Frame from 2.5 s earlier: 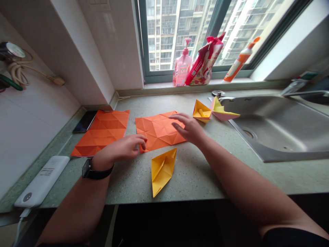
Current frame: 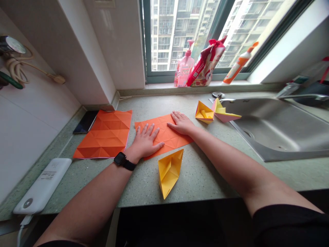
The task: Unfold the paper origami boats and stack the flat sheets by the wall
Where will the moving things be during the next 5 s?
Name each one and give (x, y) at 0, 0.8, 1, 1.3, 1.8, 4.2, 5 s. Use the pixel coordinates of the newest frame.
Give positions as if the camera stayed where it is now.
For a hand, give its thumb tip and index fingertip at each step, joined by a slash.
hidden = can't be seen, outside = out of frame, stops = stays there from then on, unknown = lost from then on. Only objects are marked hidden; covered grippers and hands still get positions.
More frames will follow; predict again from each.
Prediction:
orange creased paper sheet: (163, 134) (168, 135) (162, 135) (165, 134) (163, 135) hidden (114, 132)
left hand: (163, 144)/(158, 129) (163, 141)/(156, 126) (163, 142)/(154, 127) (162, 141)/(153, 127) (154, 127)/(147, 122) unknown
right hand: (167, 124)/(170, 114) (154, 133)/(152, 123) (165, 125)/(166, 116) (174, 120)/(177, 112) unknown

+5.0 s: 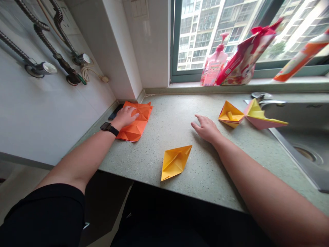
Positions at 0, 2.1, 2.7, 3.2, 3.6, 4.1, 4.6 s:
yellow origami paper (boat / sheet): (175, 161) (175, 161) (175, 161) (173, 151) (174, 143) (174, 140) (176, 137)
left hand: (138, 114)/(135, 110) (144, 117)/(143, 111) (166, 121)/(159, 128) (176, 140)/(170, 142) (173, 130)/(167, 137) (173, 128)/(169, 135) (172, 126)/(167, 133)
right hand: (192, 123)/(194, 116) (192, 123)/(191, 117) (182, 148)/(183, 145) (180, 137)/(182, 138) (178, 133)/(178, 124) (180, 132)/(181, 123) (181, 129)/(183, 130)

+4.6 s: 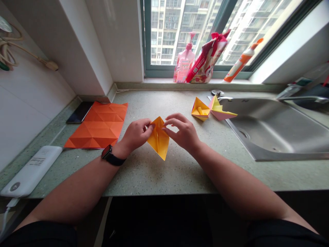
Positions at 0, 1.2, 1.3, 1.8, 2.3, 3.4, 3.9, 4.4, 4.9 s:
yellow origami paper (boat / sheet): (159, 138) (164, 127) (165, 127) (154, 117) (166, 122) (164, 119) (161, 127) (154, 129) (153, 122)
left hand: (153, 125)/(148, 133) (157, 123)/(154, 130) (157, 123)/(154, 131) (145, 114)/(142, 122) (155, 124)/(153, 129) (152, 116)/(154, 119) (154, 120)/(158, 125) (147, 109)/(158, 118) (136, 104)/(149, 111)
right hand: (162, 128)/(164, 129) (179, 114)/(177, 114) (181, 113)/(177, 112) (163, 125)/(166, 127) (163, 126)/(165, 131) (174, 116)/(171, 119) (166, 121)/(164, 124) (161, 126)/(160, 130) (165, 121)/(161, 124)

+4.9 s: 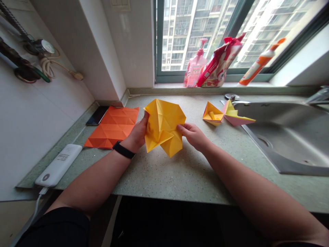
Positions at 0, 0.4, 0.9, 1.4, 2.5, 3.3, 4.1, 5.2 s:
yellow origami paper (boat / sheet): (164, 126) (167, 120) (173, 116) (175, 116) (171, 124) (172, 121) (179, 101) (164, 137)
left hand: (148, 109)/(160, 115) (145, 108)/(155, 111) (163, 122)/(168, 123) (155, 114)/(161, 115) (150, 114)/(152, 115) (140, 108)/(142, 111) (145, 116)/(145, 117) (165, 144)/(164, 130)
right hand: (175, 125)/(171, 128) (183, 118)/(178, 121) (183, 118)/(179, 117) (192, 112)/(190, 110) (191, 114)/(189, 112) (198, 112)/(196, 109) (212, 105)/(215, 102) (177, 134)/(167, 132)

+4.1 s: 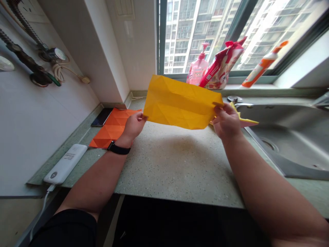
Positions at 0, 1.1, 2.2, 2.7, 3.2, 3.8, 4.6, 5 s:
yellow origami paper (boat / sheet): (181, 103) (166, 138) (172, 139) (172, 138) (173, 138) (170, 137) stops
left hand: (148, 117)/(148, 119) (168, 145)/(166, 131) unknown
right hand: (214, 107)/(217, 105) (179, 135)/(169, 133) (172, 125)/(181, 119) (190, 133)/(196, 125) (165, 132)/(165, 125) (177, 128)/(182, 119) (177, 126)/(182, 118) (183, 134)/(187, 123)

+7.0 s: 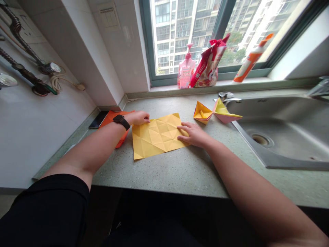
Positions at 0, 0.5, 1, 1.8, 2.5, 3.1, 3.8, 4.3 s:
yellow origami paper (boat / sheet): (159, 135) (130, 115) (123, 120) (114, 127) (117, 130) (119, 130) (116, 129) (116, 130)
left hand: (149, 123)/(146, 124) (113, 109)/(109, 112) unknown

